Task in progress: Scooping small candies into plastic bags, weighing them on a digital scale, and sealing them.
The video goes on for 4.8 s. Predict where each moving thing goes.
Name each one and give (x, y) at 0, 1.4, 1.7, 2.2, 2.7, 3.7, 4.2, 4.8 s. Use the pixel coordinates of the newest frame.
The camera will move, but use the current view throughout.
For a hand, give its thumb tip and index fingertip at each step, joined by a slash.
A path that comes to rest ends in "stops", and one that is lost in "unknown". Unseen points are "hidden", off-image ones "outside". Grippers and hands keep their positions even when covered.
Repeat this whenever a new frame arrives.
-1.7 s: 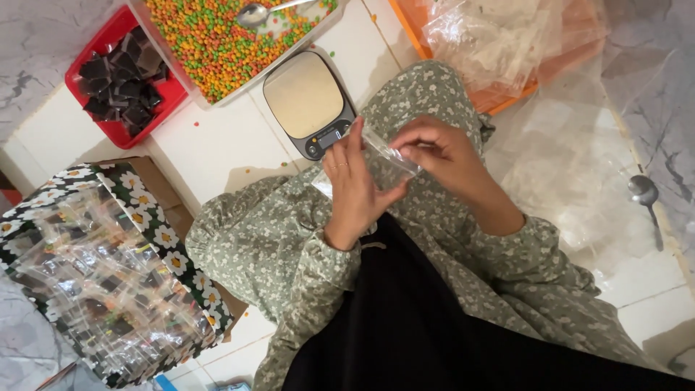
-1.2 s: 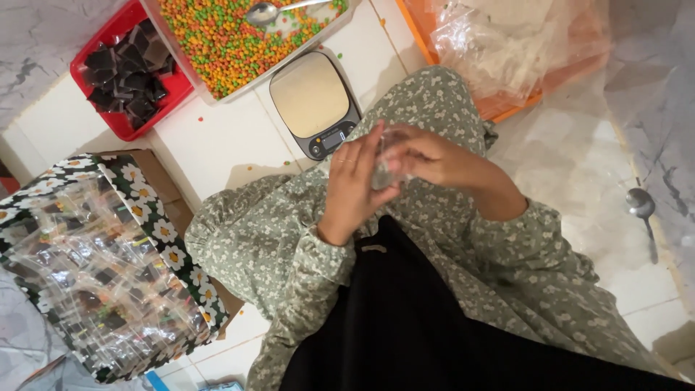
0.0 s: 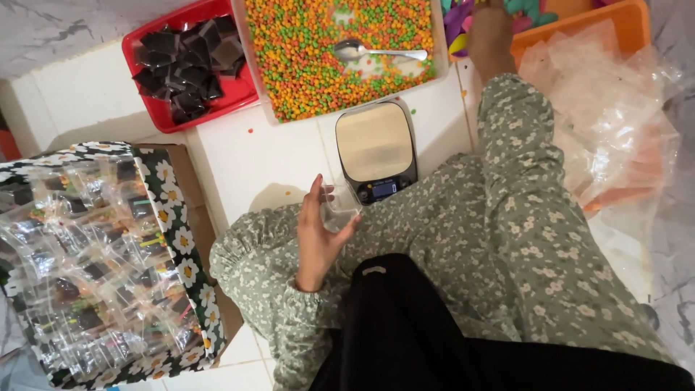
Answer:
small clear zip bag: (340, 204) (335, 226) (328, 219) (298, 179) (298, 173) (287, 162) (273, 92) (277, 73)
metal scooping spoon: (371, 51) (371, 51) (371, 51) (369, 53) (365, 53) (324, 80) (325, 46) (393, 39)
small pink plastic spoon: hidden (328, 224) (317, 220) (292, 183) (292, 178) (283, 170) hidden hidden
left hand: (361, 219)/(319, 176) (360, 242)/(314, 199) (348, 227)/(304, 187) (316, 189)/(280, 155) (316, 184)/(279, 148) (309, 177)/(266, 143) (289, 105)/(244, 70) (295, 88)/(250, 53)
right hand: (483, 22)/(482, 12) (341, 217)/(332, 192) (351, 159)/(348, 147) (410, 68)/(416, 61) (399, 73)/(405, 64) (345, 71)/(331, 73) (364, 27)/(348, 26) (420, 3)/outside

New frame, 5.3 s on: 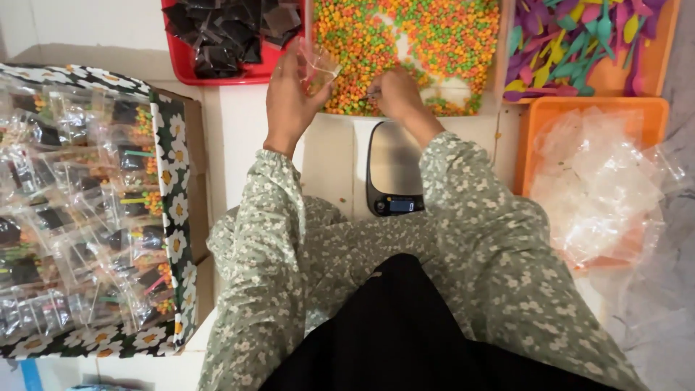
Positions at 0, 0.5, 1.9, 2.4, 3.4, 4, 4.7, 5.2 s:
small clear zip bag: (317, 68) (314, 72) (322, 71) (331, 64) (340, 27) (382, 113) (380, 167) (381, 163)
metal scooping spoon: (369, 96) (389, 62) (372, 97) (410, 44) (431, 74) (426, 91) (424, 96) (424, 96)
small pink plastic spoon: (314, 74) (306, 78) hidden hidden (348, 18) (385, 113) (393, 164) (392, 162)
left hand: (329, 86)/(299, 41) (321, 89)/(291, 44) (334, 88)/(307, 44) (340, 83)/(311, 35) (370, 41)/outside (403, 134)/(364, 82) (328, 212)/(322, 193) (327, 212)/(324, 198)
right hand: (387, 97)/(372, 95) (418, 61)/(405, 54) (392, 102)/(381, 96) (435, 47)/(421, 39) (474, 92)/(461, 81) (442, 121)/(447, 94) (415, 171)/(409, 168) (417, 168)/(416, 160)

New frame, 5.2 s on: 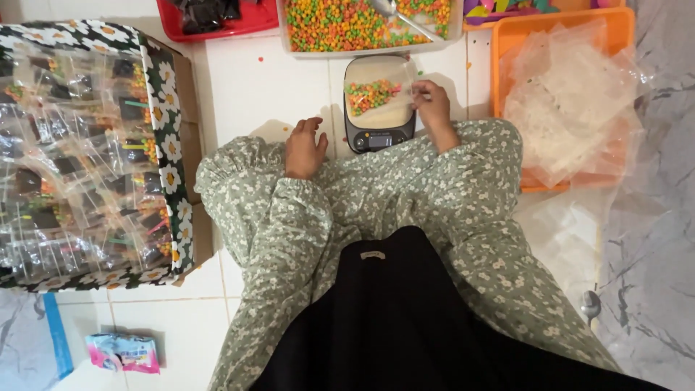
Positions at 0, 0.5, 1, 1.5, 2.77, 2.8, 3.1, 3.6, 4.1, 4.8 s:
small clear zip bag: (378, 92) (377, 93) (377, 93) (370, 90) (226, 31) (225, 30) (235, 28) (280, 52) (295, 79) (321, 151)
small pink plastic spoon: (389, 90) (388, 90) (389, 90) (379, 78) (230, 36) (229, 34) (236, 30) hidden hidden hidden
dark chocolate sachet: hidden hidden hidden hidden hidden hidden outside (273, 42) (290, 76) (327, 140)
left hand: (323, 135)/(320, 121) (320, 137)/(319, 121) (320, 138)/(320, 122) (354, 129)/(323, 93) (241, 41)/(183, 17) (242, 41)/(182, 16) (253, 40)/(190, 8) (298, 62)/(249, 16) (317, 83)/(264, 33) (326, 121)/(320, 111)
right hand: (414, 94)/(412, 85) (420, 93)/(417, 86) (413, 93)/(413, 87) (391, 89)/(380, 84) outside outside outside (284, 44)/(285, 41) (301, 70)/(296, 56) (342, 142)/(342, 140)

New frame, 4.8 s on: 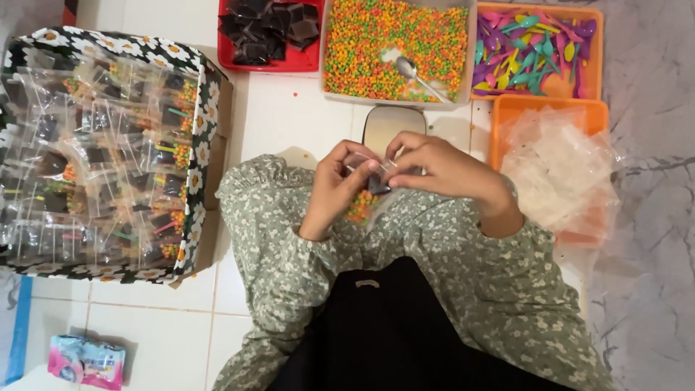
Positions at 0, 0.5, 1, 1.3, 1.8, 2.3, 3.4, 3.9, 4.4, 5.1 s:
small clear zip bag: (367, 190) (385, 199) (389, 195) (389, 194) (389, 185) (388, 185) (160, 248) (184, 243) (196, 236) (192, 229)
dark chocolate sachet: (378, 181) (392, 180) (391, 180) (392, 181) (391, 173) (394, 171) (149, 243) (175, 242) (189, 230) (181, 225)
left hand: (380, 165)/(374, 156) (390, 169)/(386, 160) (389, 167)/(388, 163) (388, 168)/(385, 163) (371, 157)/(379, 156) (379, 163)/(384, 150) (176, 251)/(160, 254) (200, 250)/(191, 258) (219, 246)/(200, 245) (205, 240)/(198, 255)
right hand: (394, 184)/(391, 183) (391, 167)/(391, 159) (391, 165)/(390, 160) (391, 165)/(388, 162) (405, 153)/(401, 151) (400, 149)/(401, 149) (497, 149)/(496, 149) (496, 149)/(493, 147) (492, 152)/(489, 151) (490, 151)/(491, 145)

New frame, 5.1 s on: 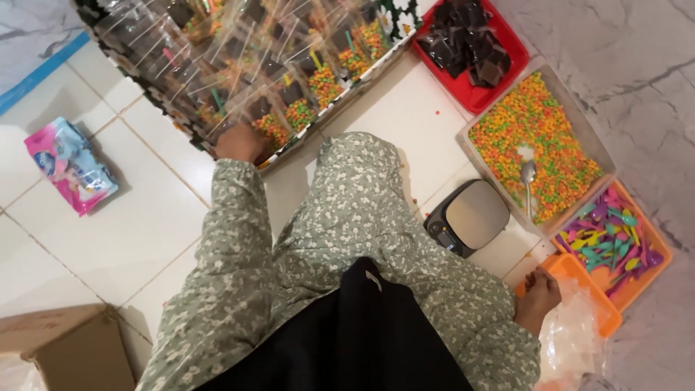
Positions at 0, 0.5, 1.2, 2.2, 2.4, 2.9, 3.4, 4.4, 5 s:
small clear zip bag: hidden hidden hidden (610, 379) outside (576, 326) (580, 327) (554, 313) (539, 285)
dark chocolate sachet: (258, 109) (260, 94) hidden hidden hidden hidden hidden hidden hidden
left hand: (266, 139)/(249, 144) (271, 119)/(263, 121) (294, 112)/(285, 117) (324, 93)/(332, 78) (414, 130)/(440, 118) (598, 382)/(628, 294) (558, 341)/(620, 303) (510, 305)/(580, 294) (521, 302)/(563, 270)
right hand: (538, 271)/(542, 268) (536, 270)/(539, 267) (563, 325)/(576, 324) (615, 388)/(621, 388) outside (578, 325)/(578, 325) (599, 339)/(602, 324) (578, 331)/(579, 317) (574, 276)/(577, 272)

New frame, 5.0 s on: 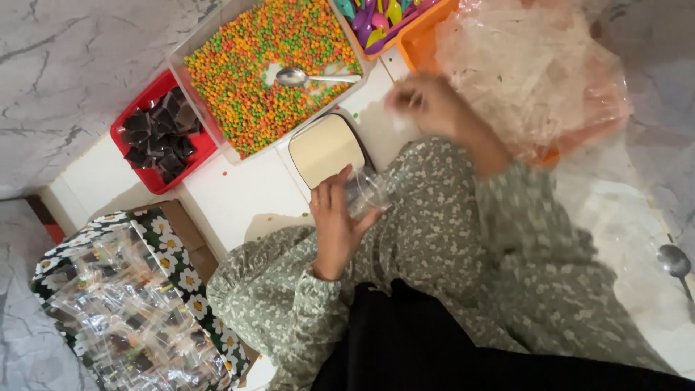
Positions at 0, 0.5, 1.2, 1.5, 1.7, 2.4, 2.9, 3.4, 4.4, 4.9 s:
small clear zip bag: (367, 192) (352, 176) (348, 176) (367, 196) (359, 206) (330, 203) (287, 207) (281, 204) (251, 167) (245, 107)
metal scooping spoon: (311, 77) (311, 77) (311, 77) (311, 77) (311, 77) (315, 71) (332, 57) (310, 14) (306, 79) (290, 52)
small yellow plastic spoon: hidden hidden (385, 103) (350, 187) (352, 203) (328, 212) (288, 212) (281, 209) (251, 176) hidden
left hand: (386, 210)/(352, 164) (370, 202)/(336, 160) (378, 193)/(327, 148) (393, 215)/(342, 162) (387, 226)/(344, 172) (351, 221)/(313, 181) (310, 218)/(270, 185) (302, 213)/(263, 185) (274, 172)/(226, 151) (268, 116)/(221, 99)
right hand: (393, 109)/(391, 104) outside (385, 106)/(413, 39) (358, 175)/(361, 165) (360, 200)/(364, 197) (341, 100)/(333, 98) (357, 68)/(357, 62) (330, 3)/(322, 4) (304, 70)/(293, 77) (289, 39)/(272, 48)

